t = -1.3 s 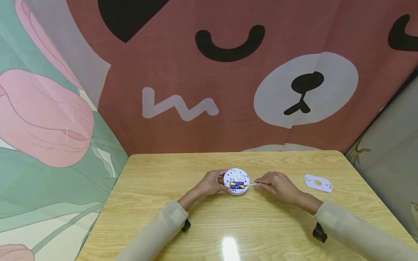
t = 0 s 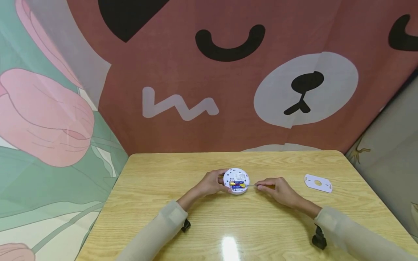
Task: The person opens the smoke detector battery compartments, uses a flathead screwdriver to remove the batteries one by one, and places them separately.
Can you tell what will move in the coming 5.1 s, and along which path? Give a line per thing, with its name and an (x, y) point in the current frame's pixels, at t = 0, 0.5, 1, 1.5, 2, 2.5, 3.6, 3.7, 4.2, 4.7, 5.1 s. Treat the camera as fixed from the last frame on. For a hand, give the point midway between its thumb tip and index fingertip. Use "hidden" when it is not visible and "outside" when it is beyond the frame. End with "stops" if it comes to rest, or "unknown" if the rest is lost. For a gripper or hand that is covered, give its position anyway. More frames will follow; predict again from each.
yellow-handled screwdriver: (259, 186) (262, 182) (265, 177) (267, 174) (267, 171) (261, 168) (250, 167) (250, 167) (247, 169) (244, 172) (243, 172)
blue and yellow battery: (236, 183) (236, 183) (236, 183) (237, 181) (236, 178) (235, 177) stops
blue and yellow battery: (238, 186) (238, 186) (239, 186) (240, 182) (240, 178) (237, 175) (235, 173) stops
right hand: (259, 187) (261, 184) (264, 178) (266, 175) (267, 173) (264, 169) (255, 166) (254, 166) (253, 168) stops

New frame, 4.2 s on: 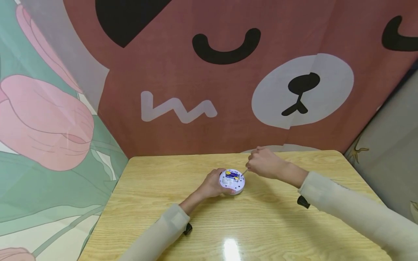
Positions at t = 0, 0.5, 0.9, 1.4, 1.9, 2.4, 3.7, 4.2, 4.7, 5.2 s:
yellow-handled screwdriver: (246, 170) (242, 174) (241, 173) (244, 173) (249, 175) (251, 177) (260, 167) (261, 161) (263, 155) (263, 154)
right hand: (252, 169) (250, 171) (250, 170) (252, 174) (252, 176) (252, 178) (261, 168) (262, 163) (263, 156) (262, 154)

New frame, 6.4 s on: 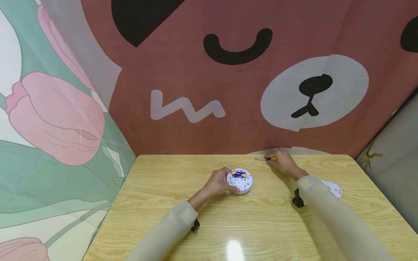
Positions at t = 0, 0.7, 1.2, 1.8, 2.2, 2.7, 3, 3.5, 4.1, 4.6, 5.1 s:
right hand: (267, 159) (261, 160) (255, 163) (247, 169) (242, 174) (240, 176) (239, 177) (240, 177) stops

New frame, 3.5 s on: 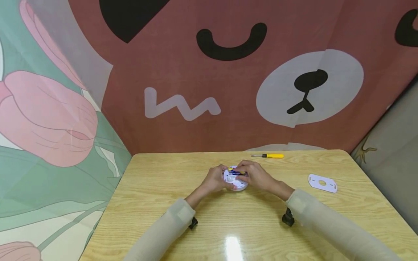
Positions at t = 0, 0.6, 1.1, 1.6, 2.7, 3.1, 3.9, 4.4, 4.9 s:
blue and yellow battery: (239, 173) (241, 173) (243, 172) (244, 173) (253, 168) (258, 167) (271, 164) (279, 162) (285, 162)
right hand: (237, 175) (238, 175) (238, 175) (240, 175) (250, 170) (255, 169) (267, 166) (275, 164) (282, 163)

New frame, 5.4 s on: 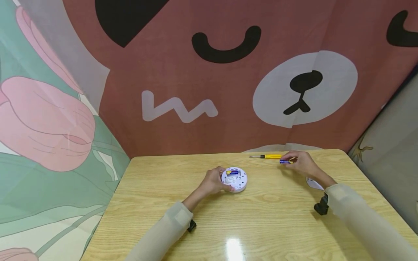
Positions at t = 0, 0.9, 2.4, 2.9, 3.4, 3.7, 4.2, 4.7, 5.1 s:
right hand: (283, 163) (282, 164) (281, 160) (275, 158) (266, 158) (260, 159) (252, 163) (242, 166) (237, 169)

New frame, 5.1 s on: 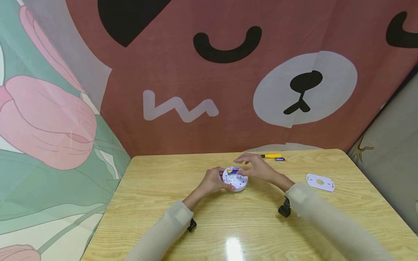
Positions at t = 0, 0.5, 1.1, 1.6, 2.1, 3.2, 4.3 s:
blue and yellow battery: (234, 171) (234, 170) (235, 170) (235, 170) (235, 170) (243, 165) (263, 163)
right hand: (237, 169) (234, 170) (231, 171) (230, 172) (230, 172) (240, 167) (261, 165)

